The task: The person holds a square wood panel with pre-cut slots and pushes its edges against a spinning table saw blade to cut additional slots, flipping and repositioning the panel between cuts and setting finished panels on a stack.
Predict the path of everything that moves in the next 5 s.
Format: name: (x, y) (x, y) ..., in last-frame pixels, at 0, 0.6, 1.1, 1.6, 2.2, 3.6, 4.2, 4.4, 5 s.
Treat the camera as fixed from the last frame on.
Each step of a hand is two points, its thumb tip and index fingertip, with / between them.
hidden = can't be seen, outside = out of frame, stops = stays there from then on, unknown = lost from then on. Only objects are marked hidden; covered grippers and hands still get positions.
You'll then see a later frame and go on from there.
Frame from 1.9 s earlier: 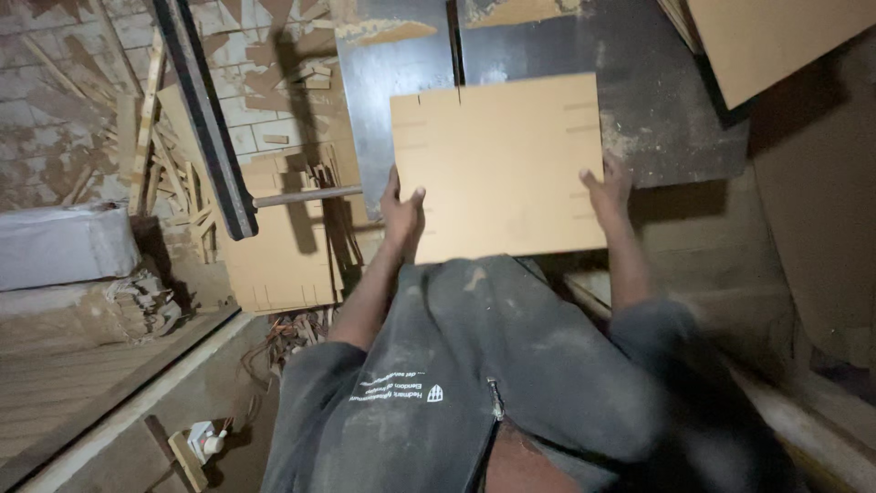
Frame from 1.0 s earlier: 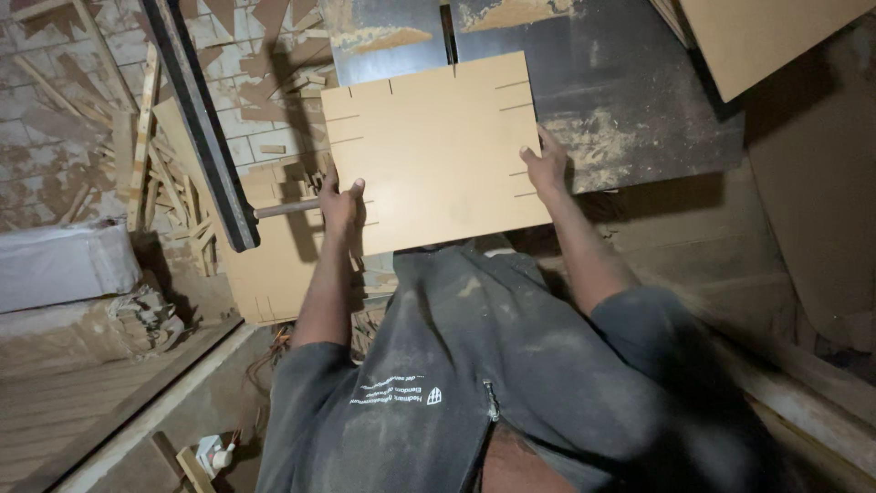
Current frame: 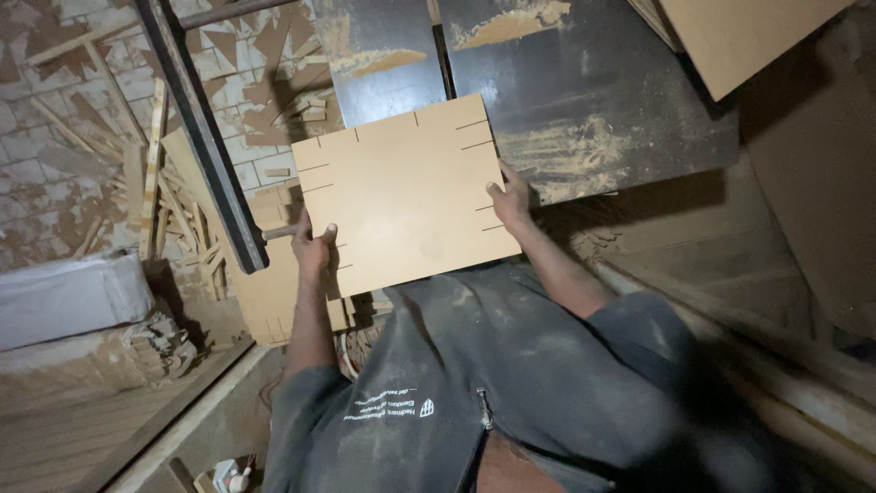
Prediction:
slotted tan wood panel: (405, 193) (413, 219) (392, 329) (532, 235) (519, 194) (551, 181) (545, 144) (546, 158) (513, 175)
left hand: (336, 223)/(312, 198) (339, 245)/(309, 218) (414, 339)/(432, 288) (425, 280)/(329, 276) (413, 224)/(384, 198) (479, 191)/(460, 162) (473, 156)/(452, 127) (473, 168)/(455, 141) (444, 190)/(422, 164)
right hand: (486, 180)/(495, 152) (493, 210)/(505, 180) (456, 308)/(442, 283) (620, 193)/(619, 187) (597, 166)/(614, 139) (623, 166)/(639, 143) (615, 128)/(633, 103) (616, 146)/(632, 122) (585, 161)/(598, 136)

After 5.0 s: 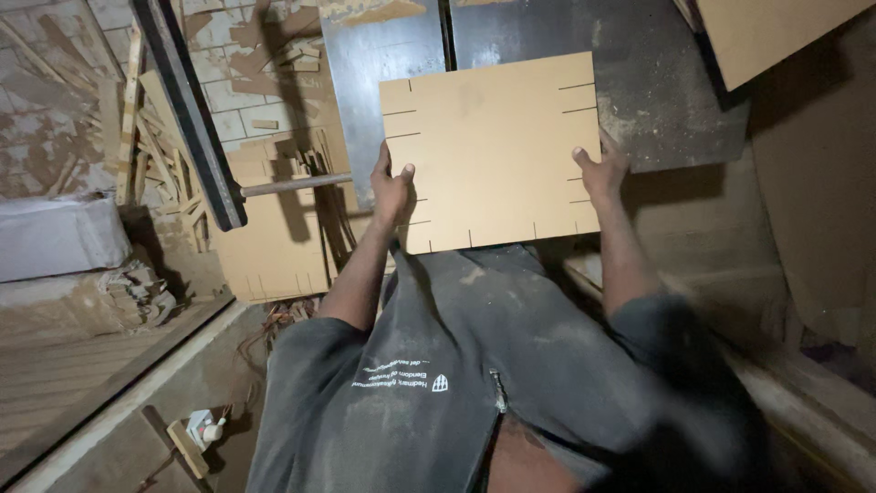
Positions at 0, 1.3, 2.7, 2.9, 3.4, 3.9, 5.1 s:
slotted tan wood panel: (493, 152) (430, 160) (384, 157) (381, 144) (379, 200) (327, 280) (237, 250)
left hand: (415, 161)/(394, 128) (339, 177)/(314, 142) (292, 179)/(270, 144) (286, 163)/(260, 127) (279, 241)/(262, 219) (252, 378)/(246, 381) (310, 319)/(307, 311)
right hand: (573, 146)/(592, 119) (499, 158)/(514, 128) (454, 157)/(467, 129) (447, 144)/(459, 113) (430, 200)/(433, 169) (293, 262)/(286, 248) (533, 192)/(543, 181)

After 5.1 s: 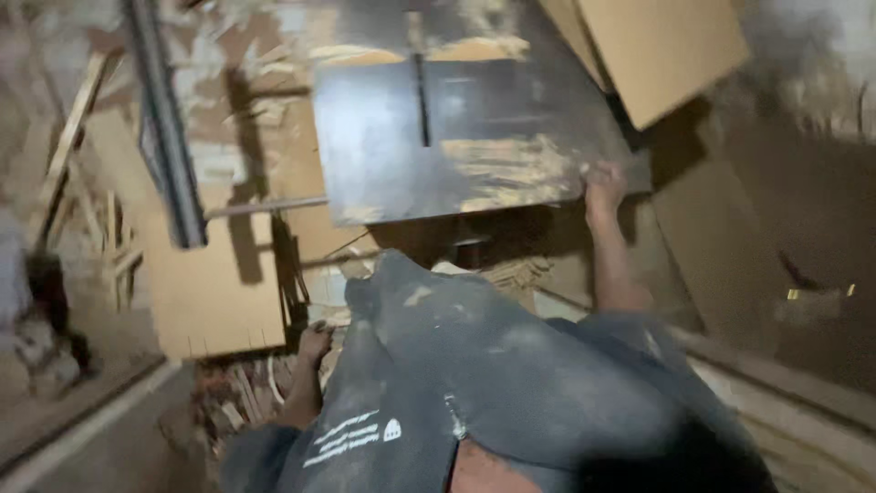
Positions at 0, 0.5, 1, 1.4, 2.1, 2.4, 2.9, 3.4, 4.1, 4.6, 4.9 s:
tan wood panel: (660, 44) (701, 44) (682, 42) (680, 41) (615, 123) (546, 157) (492, 135) (447, 144) (458, 179) (453, 173) (453, 169)
left hand: (340, 316)/(330, 312) (396, 296)/(382, 293) (404, 308)/(392, 305) (407, 284)/(396, 275) (527, 147)/(518, 148) (499, 129)/(488, 132) (403, 136)/(399, 127) (345, 161)/(321, 139) (380, 189)/(360, 169) (375, 196)/(350, 175) (368, 201)/(354, 174)
right hand: (590, 159)/(596, 151) (659, 86)/(706, 68) (658, 58)/(708, 31) (670, 69)/(672, 67) (543, 221)/(545, 226) (491, 264)/(494, 259) (536, 140)/(546, 145) (500, 131)/(515, 140) (498, 167)/(507, 162) (487, 178)/(497, 167) (484, 176)/(498, 157)

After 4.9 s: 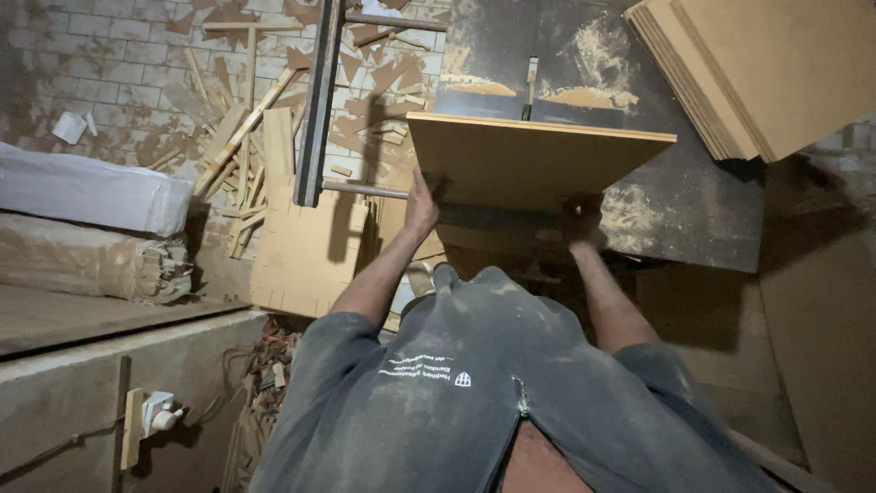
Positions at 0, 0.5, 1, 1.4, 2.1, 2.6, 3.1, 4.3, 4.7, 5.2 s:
tan wood panel: (527, 160) (538, 201) (557, 231) (559, 223) (574, 173) (570, 187) (543, 222) (530, 226) (486, 216) (490, 178)
left hand: (435, 182)/(428, 150) (476, 215)/(465, 181) (499, 238)/(491, 209) (505, 228)/(493, 199) (525, 171)/(515, 139) (520, 186)/(505, 158) (489, 230)/(474, 204) (476, 229)/(460, 202) (433, 221)/(420, 195) (439, 185)/(430, 158)
right hand: (561, 184)/(582, 167) (586, 235)/(613, 214) (603, 263)/(625, 241) (607, 253)/(629, 233) (622, 198)/(643, 176) (617, 214)/(642, 196) (592, 248)/(615, 227) (578, 259)/(597, 238) (538, 245)/(554, 220) (539, 199)/(559, 175)

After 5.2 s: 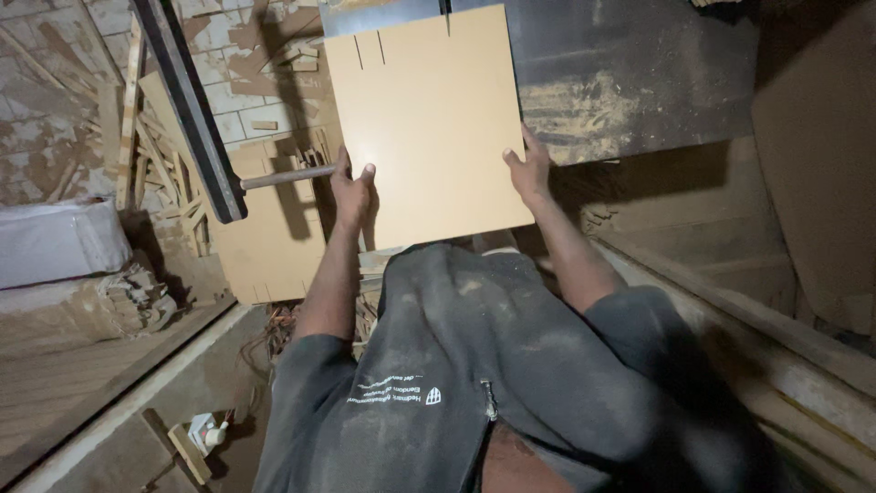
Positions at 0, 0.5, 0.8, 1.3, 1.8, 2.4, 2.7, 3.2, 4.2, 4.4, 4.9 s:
tan wood panel: (433, 129) (431, 133) (418, 172) (409, 150) (404, 114) (393, 178) (425, 172) (393, 198) (498, 183) (513, 195) (529, 158)
left hand: (375, 158)/(352, 126) (374, 160)/(348, 129) (363, 205)/(340, 173) (350, 178)/(325, 148) (343, 149)/(314, 113) (344, 211)/(309, 182) (361, 237)/(342, 196) (335, 242)/(298, 246) (433, 211)/(411, 177) (452, 219)/(430, 189) (469, 188)/(442, 159)
right hand: (498, 137)/(514, 98) (497, 147)/(514, 111) (487, 187)/(500, 155) (475, 164)/(485, 132) (471, 128)/(485, 93) (411, 168)/(402, 109) (394, 173)/(344, 158) (421, 137)/(427, 137) (567, 196)/(585, 168) (578, 207)/(591, 180) (599, 173)/(612, 146)

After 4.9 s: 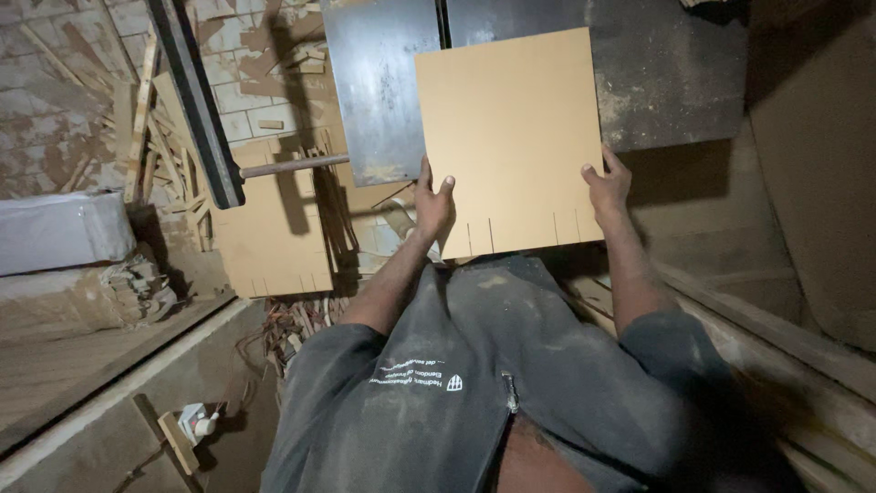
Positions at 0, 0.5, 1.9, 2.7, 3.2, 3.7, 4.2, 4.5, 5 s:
tan wood panel: (512, 145) (508, 116) (488, 126) (481, 106) (474, 71) (440, 146) (417, 128) (410, 96) (411, 118)
left hand: (453, 173)/(428, 144) (449, 144)/(428, 112) (431, 156)/(409, 127) (421, 135)/(398, 110) (420, 93)/(392, 61) (382, 177)/(358, 154) (361, 159)/(337, 133) (356, 125)/(334, 97) (357, 146)/(334, 116)
right hand: (581, 162)/(595, 136) (578, 130)/(594, 104) (558, 140)/(573, 114) (554, 120)/(570, 93) (548, 78)/(562, 47) (511, 164)/(526, 137) (490, 146)/(503, 118) (484, 113)/(500, 86) (481, 135)/(496, 106)

